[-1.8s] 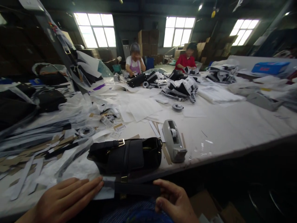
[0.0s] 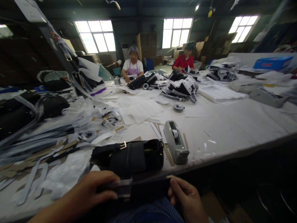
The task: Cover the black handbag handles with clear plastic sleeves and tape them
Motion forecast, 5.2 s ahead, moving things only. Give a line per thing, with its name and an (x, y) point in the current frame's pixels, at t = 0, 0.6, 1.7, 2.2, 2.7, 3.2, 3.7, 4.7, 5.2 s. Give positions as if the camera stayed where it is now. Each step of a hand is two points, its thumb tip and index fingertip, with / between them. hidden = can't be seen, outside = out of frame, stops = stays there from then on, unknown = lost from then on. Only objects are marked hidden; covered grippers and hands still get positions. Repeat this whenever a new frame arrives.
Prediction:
black handbag with gold buckle: (129, 159) (129, 159) (129, 159) (129, 159) (129, 159) (135, 163) (148, 163) (162, 161) (159, 163)
black strap in clear plastic sleeve: (118, 188) (120, 184) (110, 162) (111, 163) (117, 160) (142, 148) (150, 145) (160, 143) (157, 143)
right hand: (170, 181)/(166, 183) (167, 181)/(164, 177) unknown

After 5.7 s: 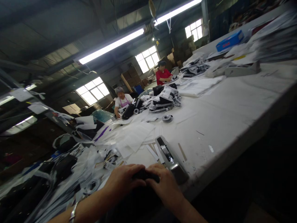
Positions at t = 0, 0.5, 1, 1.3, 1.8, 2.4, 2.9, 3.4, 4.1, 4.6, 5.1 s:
black handbag with gold buckle: (137, 201) (137, 204) (137, 204) (137, 202) (136, 204) (136, 201) (136, 199) (132, 203) (134, 202) (130, 195) (126, 196)
black strap in clear plastic sleeve: (140, 176) (138, 181) (143, 182) (144, 178) (141, 178) (142, 173) (142, 173) (142, 176) (142, 176) (140, 182) (114, 193)
left hand: (143, 183)/(146, 170) (141, 187)/(146, 178) (141, 188)/(145, 179) (140, 184)/(143, 176) (143, 183)/(144, 175) (144, 174)/(140, 172) (144, 176)/(139, 174) (141, 180)/(140, 175) (141, 180)/(141, 175) (140, 183)/(140, 181) (122, 161)/(126, 157)
right hand: (148, 179)/(143, 172) (148, 178)/(148, 182) (175, 189)/(174, 194) (183, 187)/(178, 184) (149, 182)/(149, 179) (148, 177)/(146, 176) (148, 178)/(146, 177) (147, 180)/(147, 176) (147, 180)/(148, 179) (146, 182)/(148, 182) (143, 175)/(141, 165)

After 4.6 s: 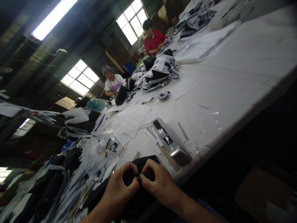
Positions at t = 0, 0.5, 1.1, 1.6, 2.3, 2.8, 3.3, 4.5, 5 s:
black handbag with gold buckle: (128, 189) (123, 193) (114, 211) stops
black strap in clear plastic sleeve: (135, 177) (102, 203) outside outside outside outside outside (130, 197) (134, 190)
left hand: (136, 179)/(136, 176) (105, 163)/(114, 154) (80, 217)/(93, 219) outside outside unknown
right hand: (141, 176)/(144, 176) (136, 173)/(133, 161) (97, 214)/(96, 209) outside outside/(88, 213) unknown

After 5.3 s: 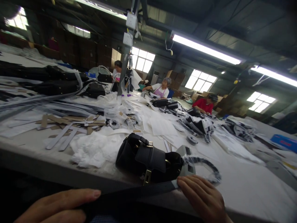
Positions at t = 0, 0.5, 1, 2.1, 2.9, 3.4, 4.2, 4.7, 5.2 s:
black handbag with gold buckle: (148, 161) (148, 161) (147, 165) (144, 162) (143, 163) (149, 170) (152, 173) (148, 173) (157, 167)
black strap in clear plastic sleeve: (207, 168) (200, 199) (195, 188) (198, 170) (181, 178) (196, 182) (193, 158) (187, 145) (195, 155)
right hand: (188, 188)/(177, 180) (152, 146)/(149, 151) (161, 136)/(160, 144) (155, 138)/(150, 143) (147, 126)/(144, 118) (156, 143)/(152, 146) (140, 125)/(139, 109) (203, 91)/(193, 92) (170, 142)/(164, 136)

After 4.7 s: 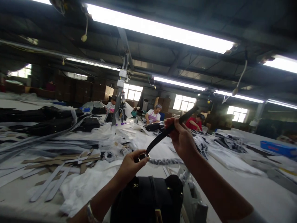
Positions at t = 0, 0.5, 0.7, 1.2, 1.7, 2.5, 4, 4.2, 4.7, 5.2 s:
black handbag with gold buckle: (148, 199) (156, 193) (157, 194) (151, 195) (151, 197) (153, 195) (152, 182) (151, 182) (145, 188) (149, 195)
black strap in clear plastic sleeve: (174, 161) (184, 170) (190, 174) (184, 172) (185, 170) (181, 167) (170, 166) (169, 165) (157, 173) (145, 162)
left hand: (150, 159)/(149, 152) (152, 166)/(154, 159) (153, 167)/(152, 154) (153, 164)/(152, 156) (153, 168)/(153, 157) (152, 166)/(153, 165) (145, 167)/(144, 160) (145, 167)/(144, 160) (136, 165)/(136, 159) unknown
right hand: (172, 119)/(168, 120) (161, 161)/(157, 157) (165, 162)/(159, 159) (172, 158)/(162, 159) (171, 159)/(162, 161) (192, 150)/(187, 147) (157, 155)/(164, 164) (150, 156)/(155, 164) (139, 171)/(139, 161) (140, 170)/(139, 161)

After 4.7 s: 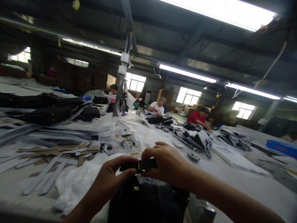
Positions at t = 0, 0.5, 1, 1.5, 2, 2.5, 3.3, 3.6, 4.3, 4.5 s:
black handbag with gold buckle: (148, 199) (154, 210) (158, 222) outside outside outside outside outside outside outside
black strap in clear plastic sleeve: (165, 181) (149, 166) (189, 175) (197, 174) (194, 170) (196, 169) (192, 168) (192, 162) (191, 158) (193, 159)
right hand: (142, 176)/(142, 163) (144, 176)/(142, 164) (165, 176)/(164, 187) (179, 166)/(166, 170) (181, 162)/(168, 166) (182, 161)/(169, 161) (170, 171)/(165, 176) (161, 177)/(156, 175) (154, 175)/(146, 168) (157, 177)/(148, 170)

